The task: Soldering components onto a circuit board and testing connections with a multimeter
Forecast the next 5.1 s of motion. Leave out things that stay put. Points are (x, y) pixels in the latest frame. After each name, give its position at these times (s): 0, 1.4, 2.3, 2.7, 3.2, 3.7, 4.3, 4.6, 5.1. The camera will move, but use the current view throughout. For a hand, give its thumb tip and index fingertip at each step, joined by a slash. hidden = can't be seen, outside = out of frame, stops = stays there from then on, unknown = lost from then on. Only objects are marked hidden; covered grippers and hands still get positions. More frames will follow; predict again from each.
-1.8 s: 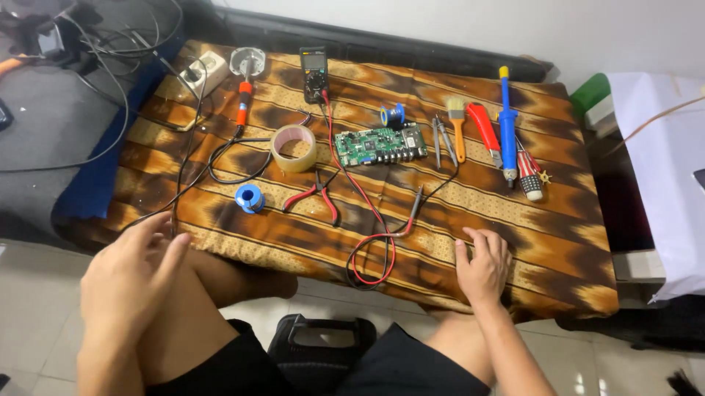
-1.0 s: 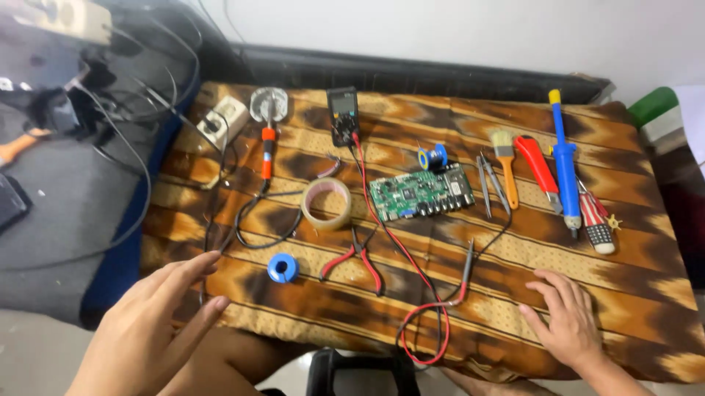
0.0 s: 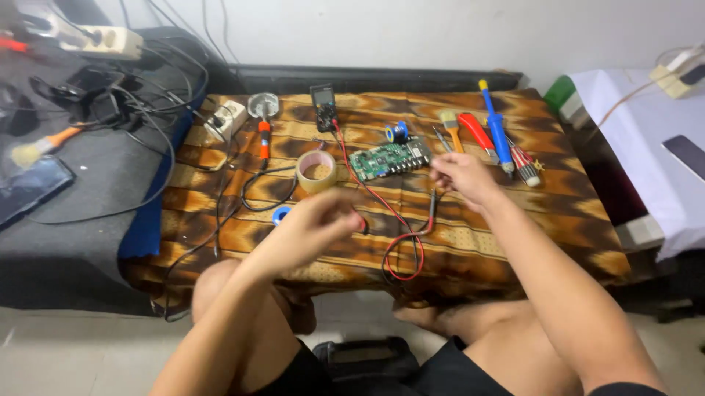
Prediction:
flat metal tweezers: (433, 162) (349, 165) (330, 163) (316, 159) (276, 128) (305, 126) (308, 133) (319, 133) (339, 137)
red-handled pliers: (359, 221) (359, 221) (359, 221) (359, 221) (359, 221) (353, 207) (407, 208) (415, 152) (388, 133)
left hand: (362, 222)/(363, 200) (374, 170)/(371, 167) (352, 162)/(350, 162) (336, 158)/(336, 163) (300, 120)/(301, 123) (329, 120)/(331, 128) (333, 127)/(335, 138) (343, 128)/(345, 135) (363, 128)/(361, 122)
right hand: (433, 162)/(432, 163) (386, 166)/(385, 167) (450, 170)/(451, 161) (497, 167)/(509, 151) (423, 164)/(422, 153) (366, 214)/(368, 210) (401, 192)/(400, 195) (410, 157)/(405, 158) (385, 140)/(384, 155)

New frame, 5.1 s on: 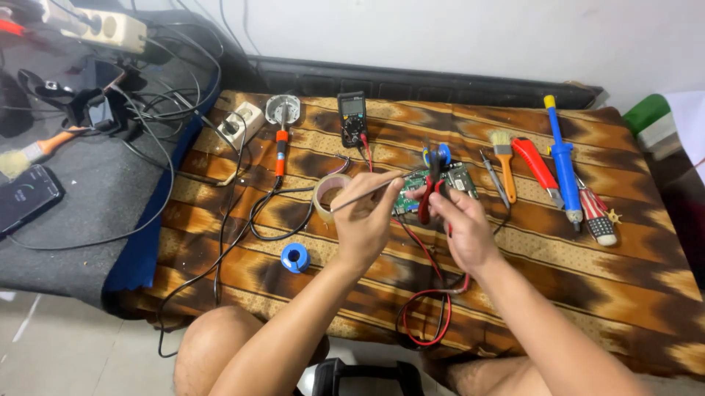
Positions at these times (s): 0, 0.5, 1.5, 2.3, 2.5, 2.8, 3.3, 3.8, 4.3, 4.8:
flat metal tweezers: (370, 192) (366, 191) (364, 196) (363, 196) (363, 197) (362, 198) (366, 200) (379, 222) (381, 227) (384, 231)
red-handled pliers: (433, 185) (415, 187) (415, 191) (412, 192) (412, 191) (412, 189) (416, 186) (423, 186) (427, 187) (430, 188)
left hand: (402, 180)/(400, 173) (396, 175)/(396, 167) (393, 179)/(395, 182) (394, 179)/(395, 181) (391, 179)/(393, 179) (391, 179)/(392, 180) (393, 179)/(395, 180) (408, 194)/(407, 190) (413, 197)/(413, 192) (418, 202)/(418, 194)
right hand: (429, 194)/(424, 210) (406, 202)/(399, 212) (408, 199)/(409, 216) (403, 198)/(408, 211) (400, 196)/(405, 211) (399, 195)/(403, 206) (403, 191)/(406, 207) (412, 192)/(410, 208) (417, 196)/(415, 211) (413, 197)/(409, 209)

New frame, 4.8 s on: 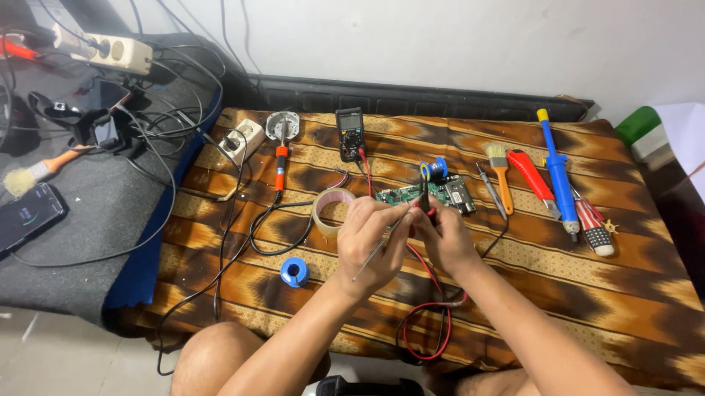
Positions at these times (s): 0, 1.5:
flat metal tweezers: (380, 244) (362, 225)
left hand: (413, 215)/(412, 207) (392, 203)/(393, 199)
right hand: (409, 210)/(406, 222) (414, 207)/(421, 209)

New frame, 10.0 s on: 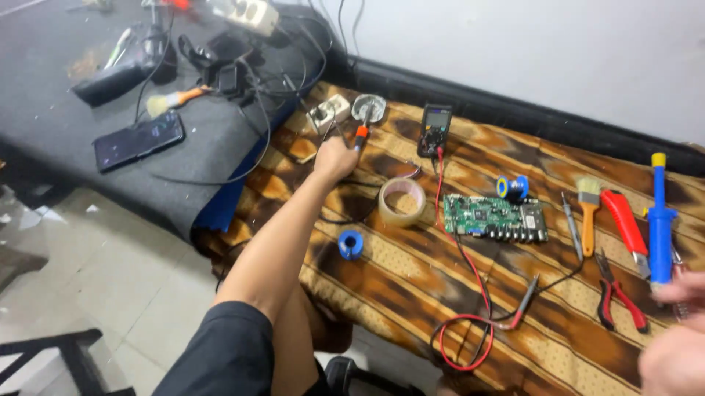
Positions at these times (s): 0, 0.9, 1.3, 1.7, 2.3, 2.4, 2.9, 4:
flat metal tweezers: (333, 130) (351, 121) (458, 174) (530, 249) (489, 196) (489, 191) (483, 204) (489, 213)
orange soldering iron: (360, 137) (356, 125) (479, 174) (542, 250) (547, 217) (547, 210) (545, 217) (551, 214)
left hand: (364, 138)/(351, 150) (352, 136)/(342, 139) (468, 198)/(449, 195) (534, 273)/(512, 270) (501, 194)/(513, 203) (507, 193)/(515, 202) (498, 208)/(497, 207) (501, 217)/(501, 213)
right hand: outside/(691, 259) (612, 247)/(588, 235) (518, 238)/(528, 205) (529, 263)/(532, 247) (530, 218)/(537, 206) (529, 211)/(536, 200) (524, 224)/(537, 208) (528, 219)/(542, 208)

